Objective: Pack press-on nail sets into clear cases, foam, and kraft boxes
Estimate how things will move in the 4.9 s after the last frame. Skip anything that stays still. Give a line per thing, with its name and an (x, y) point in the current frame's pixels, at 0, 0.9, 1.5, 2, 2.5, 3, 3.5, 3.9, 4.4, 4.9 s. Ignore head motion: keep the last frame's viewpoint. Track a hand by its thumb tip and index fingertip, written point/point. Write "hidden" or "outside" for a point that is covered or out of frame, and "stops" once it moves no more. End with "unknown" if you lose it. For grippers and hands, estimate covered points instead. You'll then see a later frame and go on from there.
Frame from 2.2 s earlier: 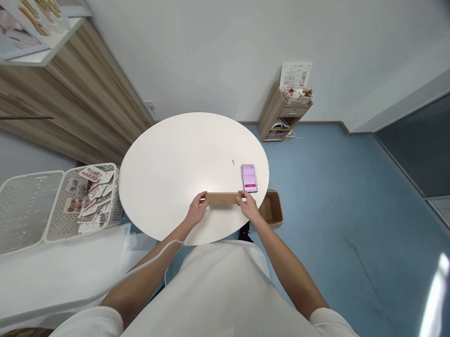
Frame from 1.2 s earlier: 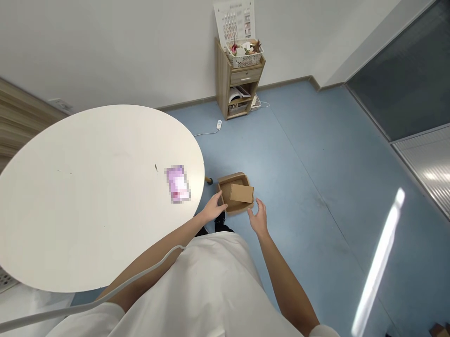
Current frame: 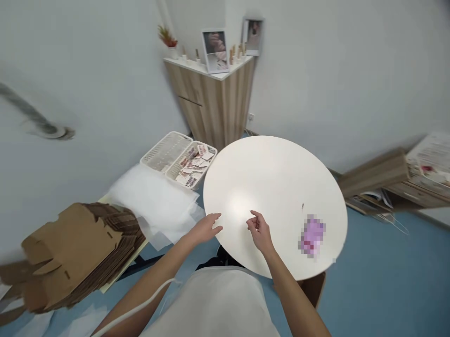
card of purple press-on nails: hidden hidden hidden hidden (189, 154) (186, 167) (184, 168) (183, 190) (206, 222) (247, 227)
left hand: (222, 227)/(222, 216) (169, 200)/(173, 194) (185, 173)/(183, 165) (193, 166)/(193, 157) (191, 165)/(190, 158) (185, 173)/(184, 169) (181, 171)/(178, 165) (179, 191)/(181, 190) (200, 222)/(203, 212) (239, 223)/(239, 210)
right hand: (250, 221)/(250, 213) (184, 200)/(187, 196) (188, 165)/(191, 162) (187, 158)/(190, 155) (191, 159)/(193, 158) (190, 173)/(194, 168) (190, 172)/(195, 166) (195, 192)/(194, 191) (219, 224)/(216, 223) (257, 232)/(259, 229)

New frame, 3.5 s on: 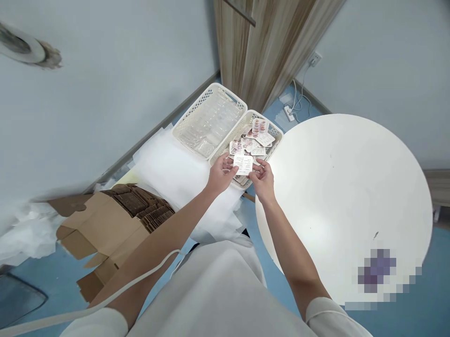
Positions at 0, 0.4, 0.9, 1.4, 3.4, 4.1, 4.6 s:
card of purple press-on nails: (243, 165) (259, 220) (297, 282) (345, 294) (268, 203) (274, 190) (275, 190)
left hand: (237, 167)/(231, 154) (251, 220)/(251, 214) (286, 281)/(284, 258) (340, 292)/(332, 264) (262, 208)/(260, 194) (266, 201)/(268, 186) (264, 207)/(263, 190)
right hand: (250, 172)/(256, 161) (273, 226)/(271, 221) (315, 293)/(311, 289) (366, 313)/(362, 301) (268, 213)/(275, 202) (270, 206)/(280, 195) (274, 221)/(281, 208)

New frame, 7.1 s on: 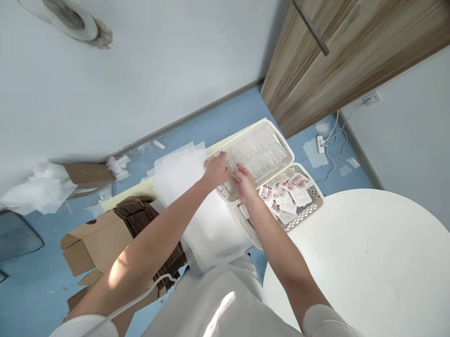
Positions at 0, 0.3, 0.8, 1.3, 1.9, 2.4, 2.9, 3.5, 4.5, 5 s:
clear hinged plastic case: hidden (231, 172) (234, 228) outside outside outside outside outside outside (317, 326)
left hand: (226, 169)/(229, 155) (225, 170)/(226, 155) (221, 226)/(226, 214) outside outside outside outside outside outside/(305, 320) (300, 322)/(301, 306)
right hand: (235, 172)/(236, 164) (234, 173)/(238, 164) (241, 247)/(253, 224) outside outside outside outside outside outside/(327, 323) (300, 335)/(322, 330)

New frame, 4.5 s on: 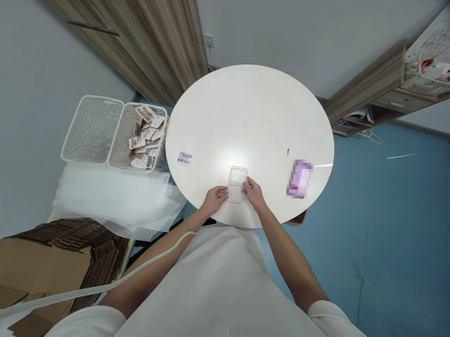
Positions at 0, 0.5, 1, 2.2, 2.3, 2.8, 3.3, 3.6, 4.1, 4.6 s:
card of purple press-on nails: (185, 158) (185, 158) (185, 158) (185, 159) (184, 162) (214, 181) (237, 191) (238, 185) stops
clear hinged plastic case: (236, 190) (236, 186) (238, 182) stops
left hand: (229, 197)/(228, 190) (228, 195)/(227, 187) (229, 194)/(229, 181) (183, 166)/(184, 152) (182, 168)/(184, 155) (205, 186)/(212, 170) (229, 196)/(235, 180) (230, 192)/(236, 177) (229, 193)/(232, 174) (231, 187)/(230, 180)
right hand: (245, 182)/(243, 178) (235, 202)/(245, 186) (237, 195)/(246, 183) (190, 166)/(192, 156) (191, 169)/(192, 157) (217, 191)/(222, 173) (240, 200)/(244, 184) (241, 195)/(243, 179) (241, 195)/(244, 178) (243, 190)/(245, 179)

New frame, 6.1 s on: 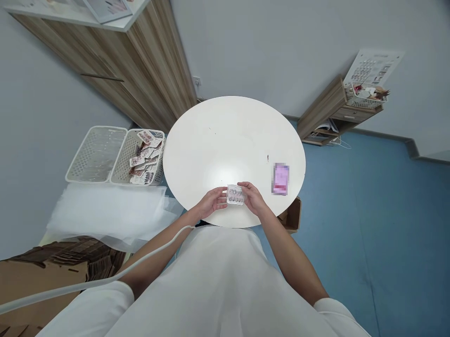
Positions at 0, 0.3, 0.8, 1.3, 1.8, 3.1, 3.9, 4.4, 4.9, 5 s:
card of purple press-on nails: (236, 195) (225, 192) (188, 183) (177, 166) (176, 163) stops
clear hinged plastic case: (236, 195) (225, 192) (187, 183) (176, 166) (176, 162) stops
white foam sheet: hidden hidden hidden hidden hidden (130, 210) (130, 210) (120, 215) (129, 217) (132, 213)
left hand: (223, 190)/(228, 190) (219, 197)/(219, 195) (180, 187)/(181, 181) (174, 175)/(168, 164) (174, 172)/(167, 161) (101, 249)/(111, 241) (105, 209)/(116, 209) (101, 219)/(106, 220) (101, 223)/(105, 224) (102, 227)/(102, 230)
right hand: (243, 187)/(239, 184) (229, 193)/(233, 183) (189, 186)/(196, 181) (180, 169)/(185, 166) (179, 166)/(185, 162) (130, 225)/(135, 221) (125, 214)/(117, 203) (106, 216)/(104, 203) (107, 210)/(103, 207) (109, 205)/(106, 203)

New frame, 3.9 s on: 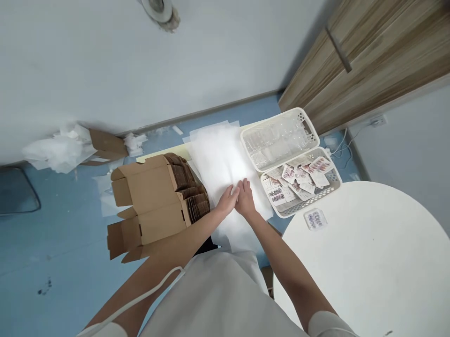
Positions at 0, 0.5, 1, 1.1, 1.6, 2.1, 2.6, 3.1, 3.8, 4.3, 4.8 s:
card of purple press-on nails: (315, 220) (315, 220) (315, 220) (315, 220) (315, 220) (315, 220) (315, 220) (315, 220) (315, 220) (315, 223) (321, 302)
clear hinged plastic case: (315, 220) (315, 220) (315, 220) (315, 220) (315, 220) (315, 220) (315, 220) (315, 220) (315, 220) (315, 223) (321, 302)
white foam sheet: (226, 181) (225, 183) (233, 200) (239, 204) (283, 236) (314, 283) (315, 281) stops
left hand: (238, 189)/(234, 186) (223, 186)/(225, 189) (229, 202)/(222, 194) (229, 211)/(218, 197) (259, 248)/(246, 215) (298, 273)/(302, 263) (308, 271)/(311, 257) (309, 284)/(317, 273) (301, 226)/(307, 208) (302, 231)/(307, 218) (305, 303)/(315, 297)
right hand: (235, 199)/(239, 182) (232, 194)/(238, 178) (242, 198)/(240, 188) (251, 204)/(248, 195) (323, 306)/(312, 283) outside/(343, 326) (330, 316)/(350, 313) (321, 307)/(336, 301) (308, 246)/(322, 237) (305, 240)/(315, 229) (313, 322)/(323, 307)

